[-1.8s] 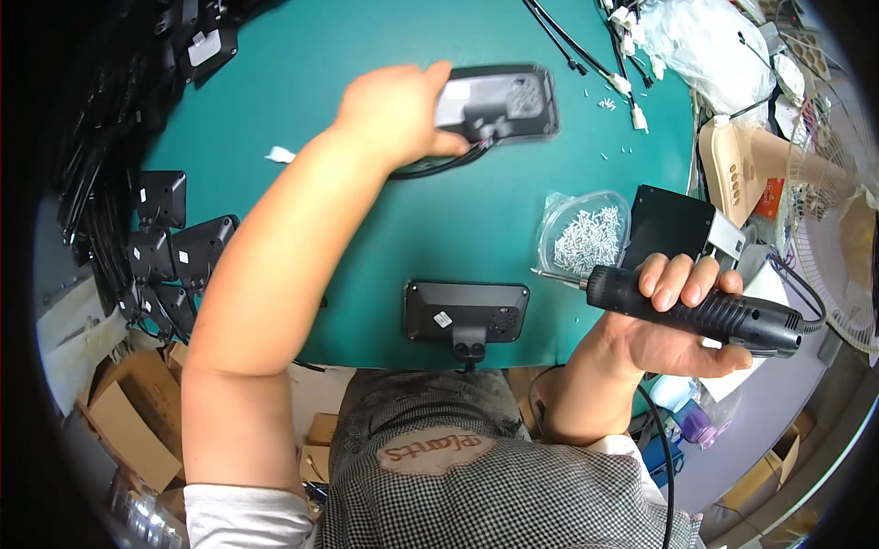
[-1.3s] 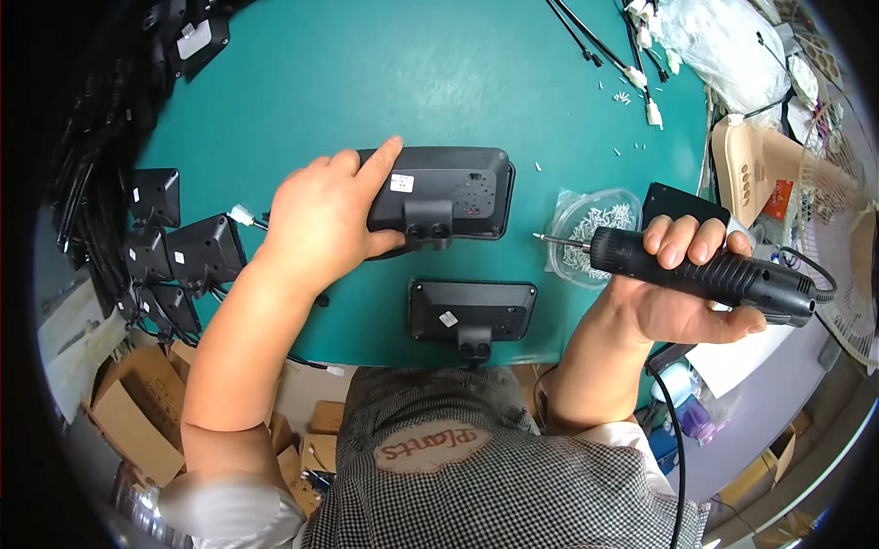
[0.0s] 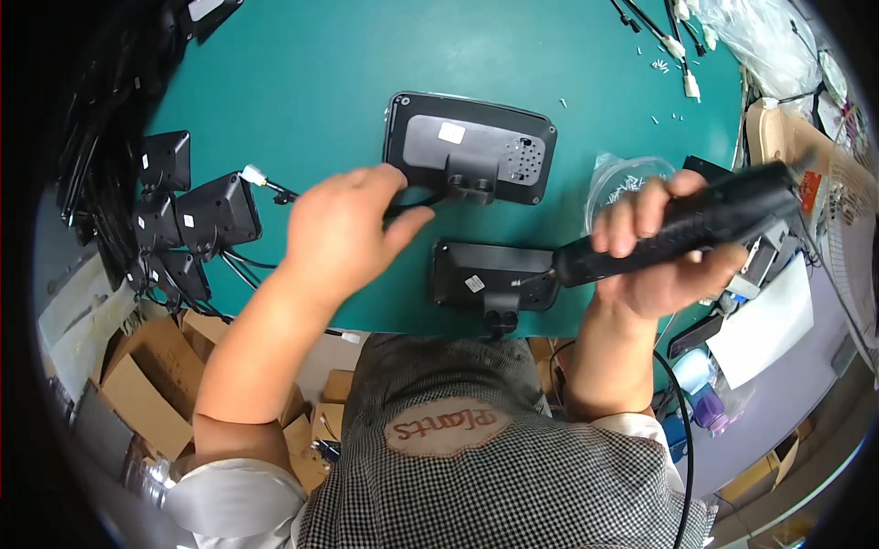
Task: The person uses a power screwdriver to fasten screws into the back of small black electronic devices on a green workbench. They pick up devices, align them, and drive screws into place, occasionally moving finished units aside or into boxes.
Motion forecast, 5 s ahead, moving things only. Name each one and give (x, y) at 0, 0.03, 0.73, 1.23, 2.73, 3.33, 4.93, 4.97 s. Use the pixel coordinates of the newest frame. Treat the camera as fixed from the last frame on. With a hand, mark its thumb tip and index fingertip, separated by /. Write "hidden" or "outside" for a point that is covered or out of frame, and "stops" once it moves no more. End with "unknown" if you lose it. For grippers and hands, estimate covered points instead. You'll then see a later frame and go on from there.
black electric screwdriver: (676, 226) (658, 226) (577, 171) (592, 171) (624, 96) stops
black electronic device with bracket and cable: (470, 148) (467, 150) (450, 160) (455, 158) (477, 160) (488, 210) (486, 221) (490, 221)
left hand: (415, 219)/(400, 171) (414, 227)/(399, 188) (457, 221)/(442, 217) (452, 218)/(438, 208) (449, 188)/(473, 109) (484, 285)/(457, 156) (507, 288)/(431, 172) (508, 286)/(432, 173)
right hand: (752, 279)/(687, 183) (737, 266)/(657, 182) (633, 157)/(545, 139) (640, 146)/(558, 129) (543, 203)/(538, 182) (576, 196)/(533, 113) (528, 236)/(521, 226) (536, 231)/(527, 219)

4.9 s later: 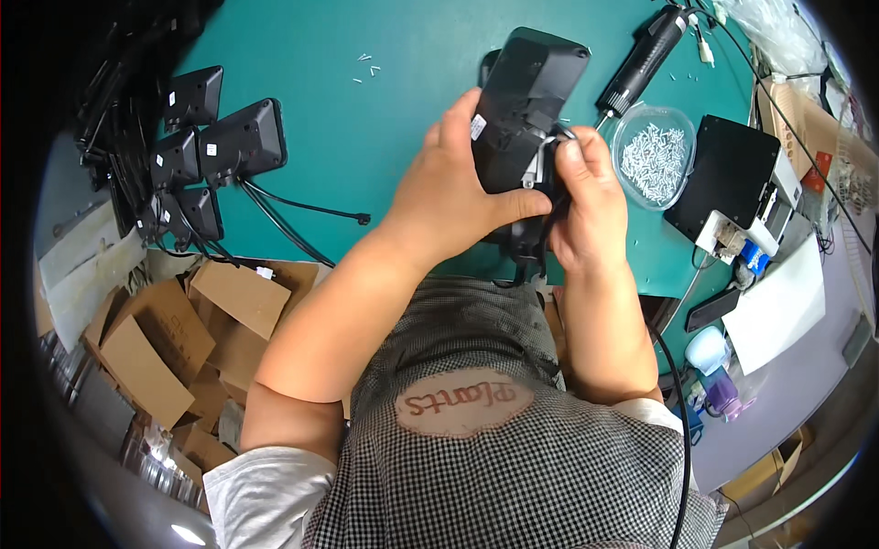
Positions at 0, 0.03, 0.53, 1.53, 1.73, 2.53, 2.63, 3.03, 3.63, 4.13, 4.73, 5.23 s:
black electric screwdriver: (643, 62) (643, 62) (643, 62) (643, 62) (643, 62) (643, 62) (643, 62) (643, 62) (643, 62) (634, 67) (732, 133) (717, 164)
black electronic device with bracket and cable: (527, 117) (531, 118) (537, 109) (529, 81) (535, 81) (601, 148) (601, 149) (597, 161) (505, 99) (491, 101) stops
left hand: (539, 209)/(468, 98) (539, 208)/(468, 99) (546, 196)/(471, 93) (530, 179)/(465, 72) (521, 177)/(468, 67) (557, 262)/(539, 116) (562, 262)/(549, 121) (559, 268)/(560, 133) (462, 153)/(511, 64) (477, 141)/(506, 73) (473, 139)/(505, 71) (463, 139)/(503, 67)
right hand: (562, 151)/(554, 144) (569, 147)/(559, 139) (583, 137)/(566, 124) (533, 165)/(547, 140) (522, 177)/(541, 150) (724, 255)/(660, 75) (716, 253)/(659, 76) (646, 173)/(652, 80) (609, 126)/(621, 100) (624, 58)/(678, 32) (779, 148)/(758, 87) (762, 229)/(742, 121)

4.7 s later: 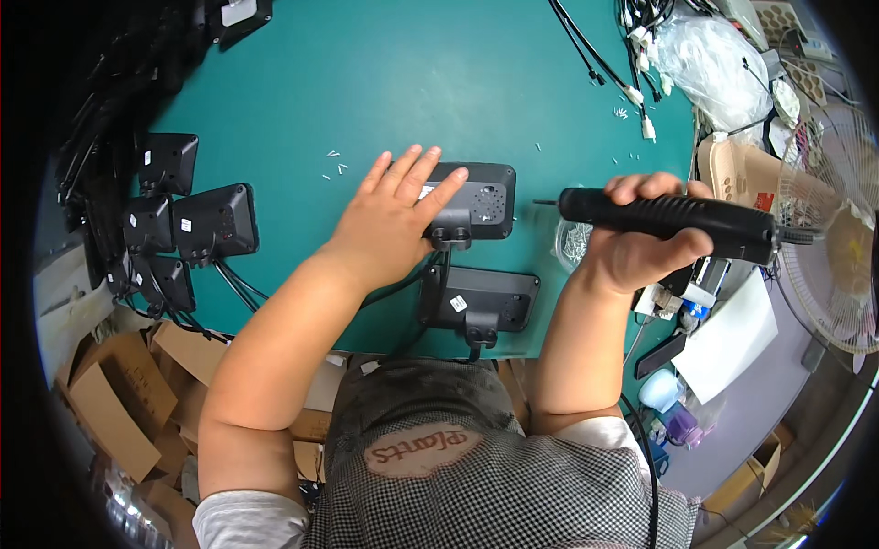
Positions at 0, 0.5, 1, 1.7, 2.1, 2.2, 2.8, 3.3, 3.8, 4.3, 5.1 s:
black electric screwdriver: (666, 222) (652, 248) (664, 260) (657, 260) (659, 271) (662, 273) (667, 268) (633, 213) (635, 206) stops
left hand: (432, 233)/(464, 172) (424, 235)/(461, 169) (331, 180)/(323, 170) (332, 171)/(324, 168) (422, 211)/(428, 212) (462, 229)/(464, 231) (504, 239)/(500, 230) (471, 211)/(471, 184) stops
right hand: (705, 244)/(694, 182) (688, 306)/(675, 213) (711, 331)/(708, 226) (708, 342)/(704, 217) (727, 363)/(729, 226) (737, 360)/(738, 229) (744, 344)/(737, 218) (647, 293)/(647, 163) (662, 294)/(654, 152) (668, 285)/(654, 148) (672, 286)/(659, 152)

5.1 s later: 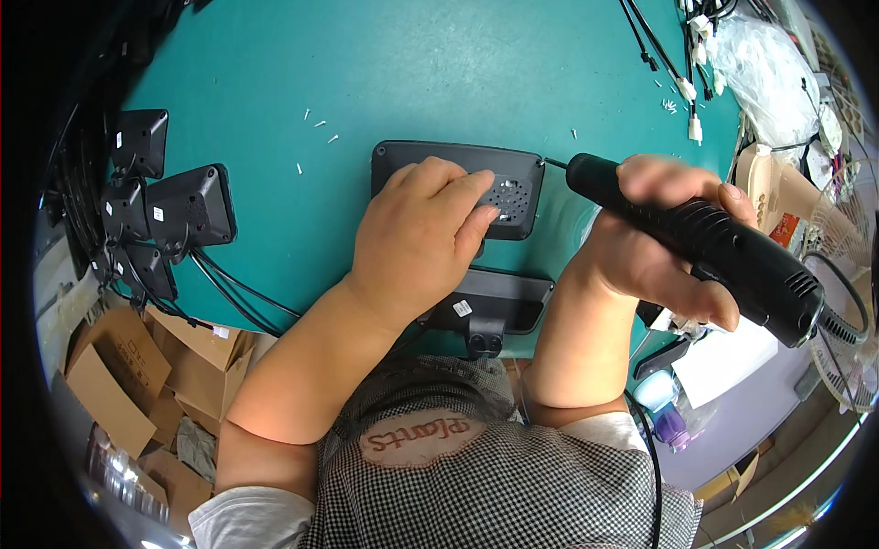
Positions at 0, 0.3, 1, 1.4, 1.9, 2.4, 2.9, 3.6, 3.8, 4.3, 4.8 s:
black electric screwdriver: (692, 242) (688, 239) (678, 239) (687, 220) (674, 256) (646, 291) (624, 275) (534, 191) (602, 179) (637, 181) (645, 226)
black electronic device with bracket and cable: (458, 190) (458, 190) (456, 192) (447, 196) (430, 197) (430, 197) (430, 197) (437, 190) stops
right hand: (711, 353)/(733, 189) (709, 351)/(731, 186) (653, 342)/(669, 149) (739, 308)/(726, 174) (744, 359)/(745, 213) (755, 395)/(765, 239) (743, 400)/(745, 211) (615, 364)/(573, 91) (683, 327)/(649, 86) (746, 306)/(713, 103) (768, 327)/(756, 165)

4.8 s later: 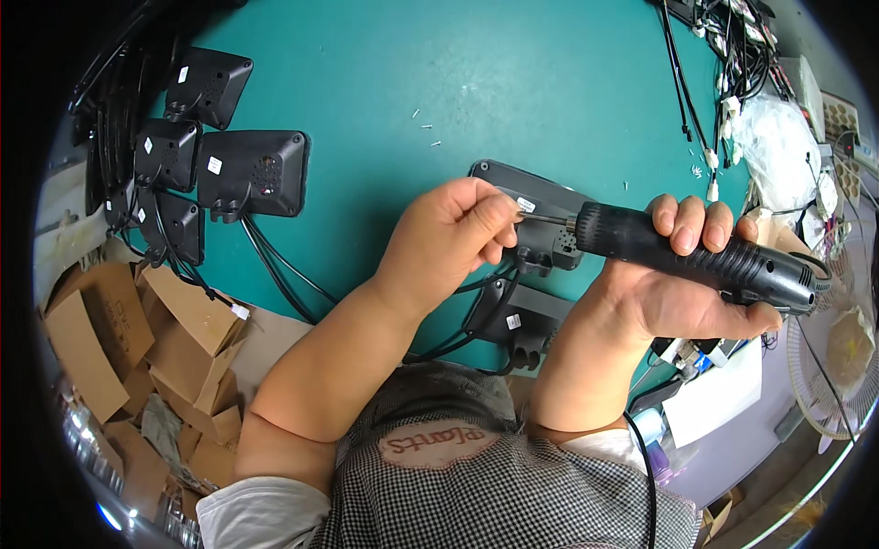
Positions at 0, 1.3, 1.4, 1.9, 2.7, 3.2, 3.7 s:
black electric screwdriver: (694, 258) (624, 232) (618, 237) (670, 207) (678, 316) (660, 326) (594, 328)
black electronic device with bracket and cable: (532, 213) (518, 214) (510, 214) (527, 213) stops
left hand: (509, 199)/(514, 216) (482, 234)/(492, 194) (480, 234)/(491, 195) (443, 185)/(438, 160) (484, 241)/(490, 245) (498, 267)/(510, 253) (473, 207)/(496, 189)
right hand: (768, 332)/(768, 223) (610, 335)/(617, 142) (566, 333)/(593, 143) (737, 290)/(705, 162) (744, 397)/(762, 286) (728, 400)/(725, 281) (587, 423)/(620, 272)

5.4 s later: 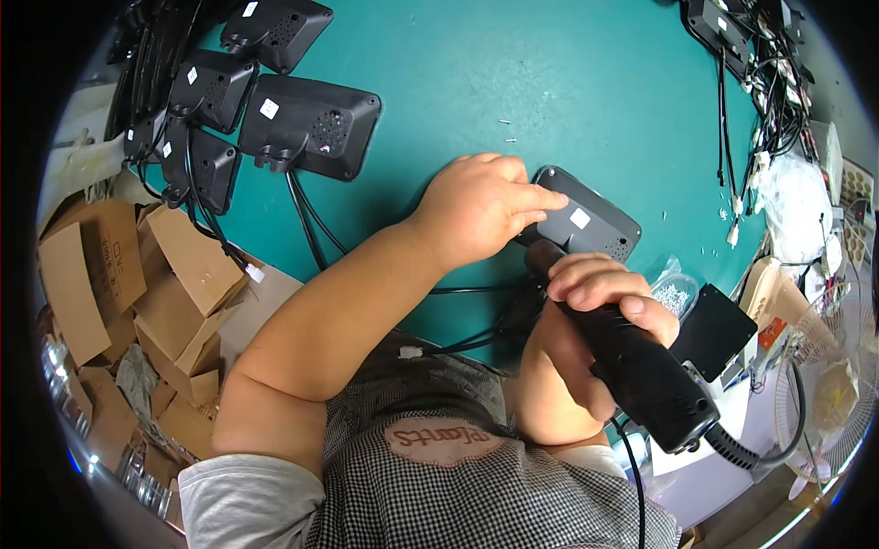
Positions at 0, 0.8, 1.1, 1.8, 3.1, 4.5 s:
black electric screwdriver: (621, 343) (696, 360) (705, 379) (707, 404) (704, 408) (701, 442)
left hand: (534, 214)/(559, 202) (505, 145)/(500, 130) (520, 154)/(511, 147) (617, 340)/(610, 340) (581, 246)/(598, 231) (666, 317)/(669, 306)
right hand: (590, 439)/(648, 299) (698, 448)/(742, 332) (711, 461)/(758, 359) (729, 463)/(758, 395) (703, 459)/(732, 391) (694, 485)/(722, 431)

